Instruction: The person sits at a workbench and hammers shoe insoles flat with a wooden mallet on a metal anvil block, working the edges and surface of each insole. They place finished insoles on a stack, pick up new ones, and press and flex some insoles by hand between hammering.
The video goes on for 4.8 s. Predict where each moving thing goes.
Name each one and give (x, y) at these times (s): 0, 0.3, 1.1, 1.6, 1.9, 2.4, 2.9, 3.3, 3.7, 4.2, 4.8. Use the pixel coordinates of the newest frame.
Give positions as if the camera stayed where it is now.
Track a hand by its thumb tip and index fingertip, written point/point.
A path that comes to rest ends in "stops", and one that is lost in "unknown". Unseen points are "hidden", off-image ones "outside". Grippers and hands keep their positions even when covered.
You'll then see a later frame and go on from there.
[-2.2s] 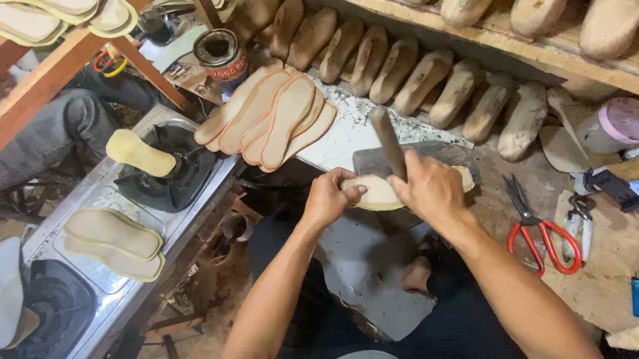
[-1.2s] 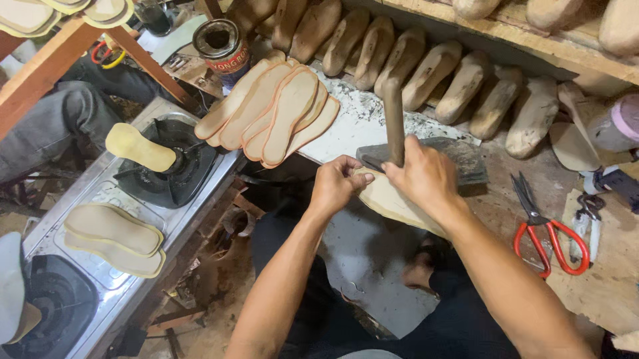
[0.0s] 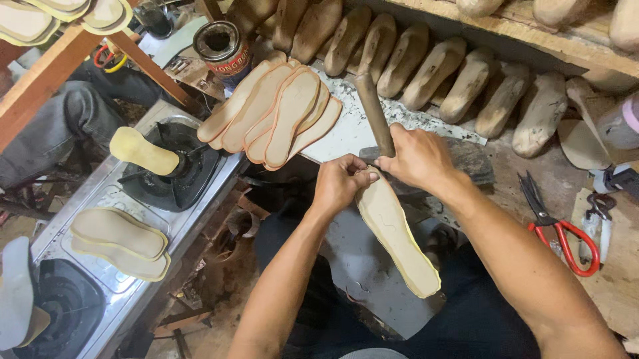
wooden-handled hammer: (376, 120) (384, 129) (381, 122) (382, 116) (388, 128) (373, 125) (378, 125) (391, 119) (397, 141) (451, 112) (420, 151)
beige insole with folded orange edge: (397, 234) (392, 236) (358, 233) (351, 230) (349, 230) (344, 224) (343, 205) (350, 195) (346, 198) (359, 222) (365, 225)
left hand: (375, 176)/(364, 171) (373, 176)/(359, 174) (378, 177)/(361, 168) (378, 176)/(361, 171) (372, 175)/(358, 170) (373, 175)/(359, 172) (378, 178)/(361, 170) (376, 183)/(361, 168) (379, 182)/(356, 169) (378, 183)/(352, 182) (376, 196)/(351, 186)
right hand: (379, 163)/(399, 144) (387, 169)/(405, 147) (380, 163)/(400, 145) (378, 161)/(400, 145) (390, 169)/(410, 148) (381, 167)/(400, 146) (383, 167)/(401, 141) (386, 161)/(407, 144) (396, 178)/(411, 153) (409, 153)/(432, 149) (403, 182)/(426, 172)

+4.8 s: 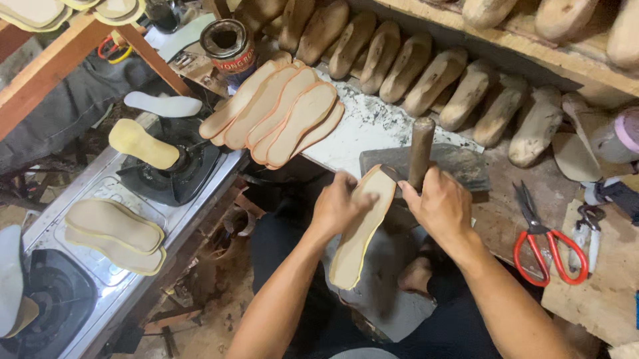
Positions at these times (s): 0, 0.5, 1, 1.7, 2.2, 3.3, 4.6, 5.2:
wooden-handled hammer: (419, 158) (431, 125) (400, 135) (400, 154) (398, 139) (397, 147) (390, 146) (394, 135)
beige insole with folded orange edge: (362, 227) (375, 190) (371, 190) (371, 192) (383, 187) (394, 180) (419, 195) (415, 218)
left hand: (375, 199)/(351, 189) (370, 189)/(369, 168) (374, 189)/(366, 172) (357, 195)/(349, 173) (373, 189)/(366, 172) (375, 189)/(362, 177) (370, 183)/(356, 175) (370, 179)/(361, 175)
right hand: (402, 186)/(425, 178) (412, 165)/(436, 157) (400, 170)/(415, 146) (401, 186)/(413, 161) (395, 172)/(412, 151) (399, 176)/(416, 161) (388, 181)/(404, 160) (393, 175)/(412, 161)

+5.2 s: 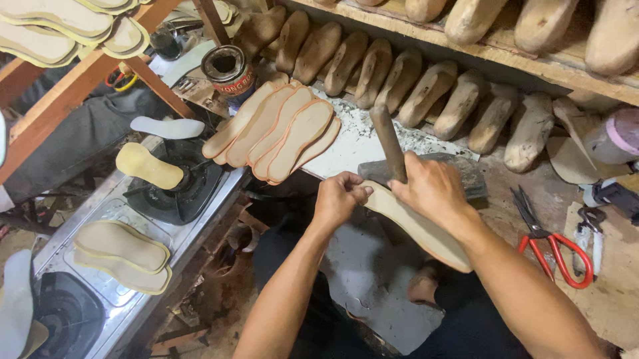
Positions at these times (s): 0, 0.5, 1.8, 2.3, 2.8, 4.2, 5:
wooden-handled hammer: (389, 146) (381, 144) (383, 146) (385, 147) (376, 142) (402, 150) (387, 162)
beige insole with folded orange edge: (415, 225) (414, 234) (356, 244) (344, 232) (332, 218) (344, 202) (340, 206)
left hand: (369, 189)/(360, 185) (369, 189)/(359, 185) (368, 189)/(358, 187) (364, 191)/(354, 185) (368, 192)/(362, 183) (374, 198)/(372, 189) (371, 202)/(358, 189)
right hand: (390, 184)/(409, 169) (387, 185)/(405, 169) (389, 186)/(405, 166) (392, 188)/(408, 167) (381, 182)/(397, 165) (406, 187)/(423, 169) (393, 196)/(404, 170)

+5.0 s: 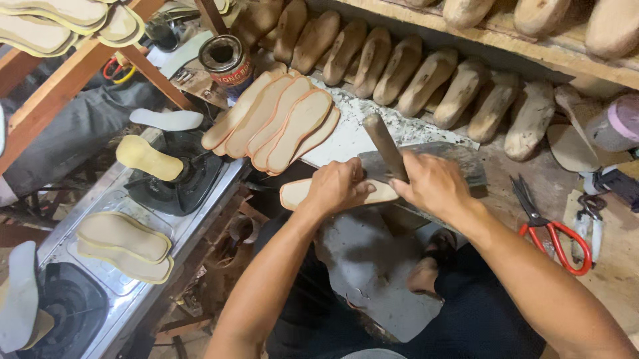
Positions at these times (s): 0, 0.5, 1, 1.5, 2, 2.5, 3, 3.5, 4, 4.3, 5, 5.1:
wooden-handled hammer: (386, 150) (391, 132) (387, 144) (400, 131) (380, 142) (408, 149) (428, 136) (434, 148) (450, 148) (452, 148) (452, 139) (447, 143)
beige insole with folded orange edge: (339, 194) (364, 195) (364, 197) (384, 190) (388, 186) (391, 182) (380, 217) (381, 220) (289, 150) (272, 111) (274, 98) (276, 103)
left hand: (370, 190)/(357, 178) (370, 191)/(376, 174) (372, 193)/(364, 180) (370, 196)/(371, 178) (375, 194)/(359, 179) (372, 195)/(357, 176) (367, 231)/(355, 200) (370, 231)/(369, 217) (312, 149)/(314, 158) (345, 135)/(347, 129) (316, 142)/(316, 125) (322, 161)/(318, 142)
right hand: (392, 184)/(403, 158) (394, 161)/(408, 139) (394, 179)/(405, 157) (397, 167)/(414, 158) (384, 178)/(398, 155) (403, 184)/(423, 170) (412, 166)/(439, 162) (413, 177)/(438, 173) (417, 179)/(437, 173) (417, 177)/(439, 175) (422, 171)/(441, 162) (421, 168)/(441, 160)

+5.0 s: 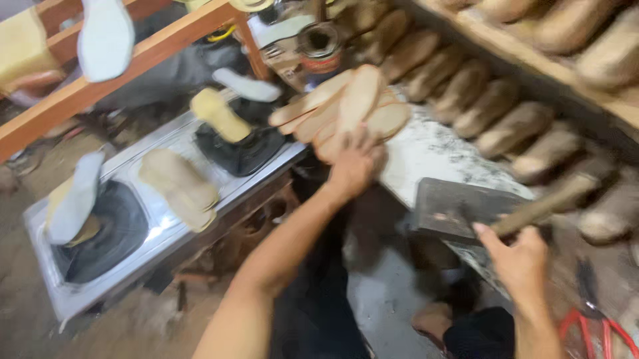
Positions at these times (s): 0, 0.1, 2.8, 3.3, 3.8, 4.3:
wooden-handled hammer: (534, 210) (527, 212) (517, 196) stops
yellow-edged insole with orange back: hidden hidden outside outside outside (403, 83)
beige insole with yellow edge: hidden hidden outside outside outside (373, 101)
left hand: (381, 161)/(387, 144) (381, 181)/(384, 161) outside (279, 34)/outside (276, 32)/outside (288, 24)/outside

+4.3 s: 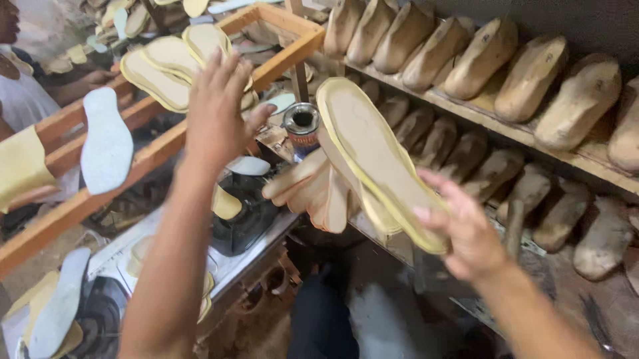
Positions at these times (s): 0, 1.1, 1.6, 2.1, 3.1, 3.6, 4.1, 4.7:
yellow-edged insole with orange back: (381, 162) (381, 350) outside (448, 340) outside outside outside outside
beige insole with yellow edge: (357, 184) (374, 279) (344, 326) (193, 256) (233, 286) stops
beige insole with yellow edge: (212, 52) (171, 290) stops
left hand: (271, 122)/(249, 80) (246, 301)/(239, 278) (315, 297)/(321, 296) (157, 302)/(150, 294) outside outside/(414, 349) outside/(402, 355) outside
right hand: (422, 212)/(414, 177) outside outside outside outside outside outside outside

